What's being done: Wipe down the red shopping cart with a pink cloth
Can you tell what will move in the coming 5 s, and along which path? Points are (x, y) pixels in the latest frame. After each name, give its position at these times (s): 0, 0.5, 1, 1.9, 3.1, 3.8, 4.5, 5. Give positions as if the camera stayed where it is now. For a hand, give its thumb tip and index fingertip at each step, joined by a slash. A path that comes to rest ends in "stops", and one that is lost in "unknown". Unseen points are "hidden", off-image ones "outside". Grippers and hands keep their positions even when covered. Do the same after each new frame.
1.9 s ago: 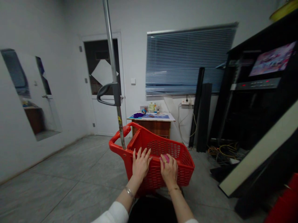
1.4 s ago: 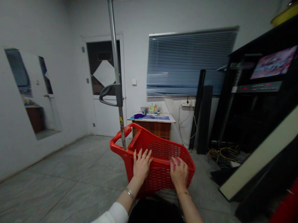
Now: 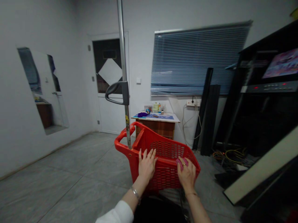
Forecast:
red shopping cart: (160, 160) (159, 161) (161, 163) (161, 162) (170, 158) (169, 158) stops
pink cloth: (183, 162) (188, 164) (173, 161) (182, 161) (164, 154) (163, 141) (164, 136) (164, 135)
left hand: (156, 158)/(156, 149) (156, 158)/(157, 150) (156, 158)/(157, 151) (132, 154)/(128, 143) (152, 156)/(153, 146) (150, 158)/(152, 145) stops
right hand: (177, 162)/(177, 157) (183, 165)/(182, 160) (168, 162)/(168, 156) (179, 161)/(178, 156) (163, 155)/(167, 147) (161, 148)/(163, 138) (161, 142)/(158, 133) (161, 140)/(158, 131)

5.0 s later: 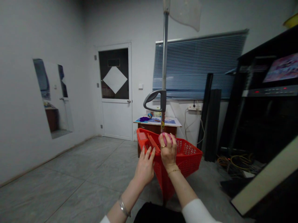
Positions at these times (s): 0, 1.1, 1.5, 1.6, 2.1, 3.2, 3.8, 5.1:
pink cloth: (165, 139) (176, 163) (195, 162) (198, 161) (191, 156) (198, 154) (202, 153) (197, 154)
left hand: (151, 163)/(155, 148) (159, 157)/(158, 145) (159, 154)/(159, 144) (161, 155)/(161, 145) (164, 153)/(166, 147) stops
right hand: (163, 144)/(160, 135) (175, 163)/(177, 152) (190, 161)/(192, 152) (194, 160)/(196, 152) (187, 156)/(185, 148) (195, 153)/(192, 147) (200, 151)/(198, 145) (194, 153)/(192, 145)

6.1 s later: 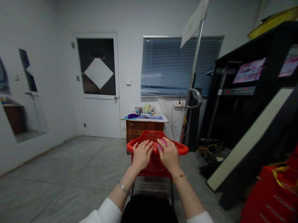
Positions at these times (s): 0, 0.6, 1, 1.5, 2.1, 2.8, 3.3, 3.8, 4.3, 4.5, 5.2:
pink cloth: (162, 144) (166, 145) (178, 144) (177, 142) (172, 141) (165, 141) (171, 141) (172, 141) (171, 141) (170, 141) (161, 142)
left hand: (152, 148)/(154, 143) (152, 148)/(154, 142) (152, 146)/(154, 141) (153, 143)/(155, 139) (152, 142)/(155, 138) (154, 142)/(156, 137) (146, 139)/(146, 134) (146, 140)/(147, 136) stops
right hand: (161, 146)/(160, 139) (164, 146)/(163, 139) (176, 143)/(175, 138) (174, 140)/(173, 136) (171, 139)/(170, 135) (164, 142)/(163, 136) (171, 140)/(170, 135) (171, 139)/(171, 135) (169, 141)/(168, 136) (168, 141)/(167, 136) (159, 143)/(159, 137)

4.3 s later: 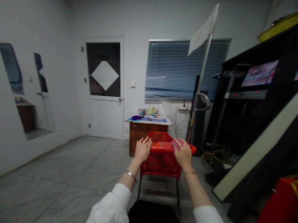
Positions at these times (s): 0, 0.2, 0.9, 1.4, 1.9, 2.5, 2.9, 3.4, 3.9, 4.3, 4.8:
pink cloth: (176, 146) (176, 145) (166, 146) (183, 146) (181, 147) (175, 146) (164, 146) (181, 146) (175, 146) (158, 145) (177, 146)
right hand: (174, 145)/(174, 139) (173, 145)/(173, 140) (164, 147)/(163, 140) (180, 146)/(181, 141) (180, 147)/(180, 141) (174, 147)/(173, 141) (163, 147)/(164, 140) (180, 145)/(181, 140) (174, 147)/(174, 140) (156, 147)/(156, 140) (176, 145)/(176, 140)

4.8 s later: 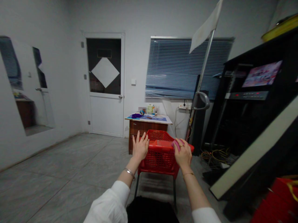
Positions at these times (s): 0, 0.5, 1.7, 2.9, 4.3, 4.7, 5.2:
red shopping cart: (159, 154) (158, 155) (158, 155) (152, 152) (159, 161) stops
pink cloth: (177, 145) (174, 145) (161, 145) (171, 147) (201, 146) (188, 150) (178, 151)
left hand: (149, 141)/(150, 136) (147, 141)/(148, 135) (148, 142)/(147, 137) (166, 145)/(167, 139) (151, 154)/(151, 150) (151, 156)/(152, 153) (156, 158)/(153, 153)
right hand: (175, 144)/(176, 139) (172, 144)/(173, 139) (160, 146)/(160, 139) (172, 145)/(169, 142) (200, 147)/(198, 144) (186, 151)/(184, 145) (177, 152)/(176, 148)

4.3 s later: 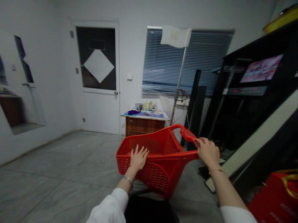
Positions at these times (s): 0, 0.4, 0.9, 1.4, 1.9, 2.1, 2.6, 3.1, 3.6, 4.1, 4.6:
pink cloth: (198, 143) (186, 147) (175, 148) (174, 148) (188, 144) (185, 146) (166, 150) (165, 150) (183, 145) (184, 145) (167, 149)
left hand: (147, 151)/(147, 147) (147, 154)/(148, 150) (153, 156)/(149, 150) (152, 156)/(148, 151) (153, 156)/(149, 152) (149, 156)/(147, 151) (147, 157)/(143, 151) stops
right hand: (197, 143)/(195, 140) (184, 148)/(182, 141) (174, 149)/(174, 145) (173, 149)/(173, 145) (186, 145)/(186, 141) (184, 146)/(185, 141) (164, 152)/(163, 147) (165, 152)/(164, 147) (182, 146)/(183, 141) (181, 145)/(182, 141) (165, 151)/(165, 146)

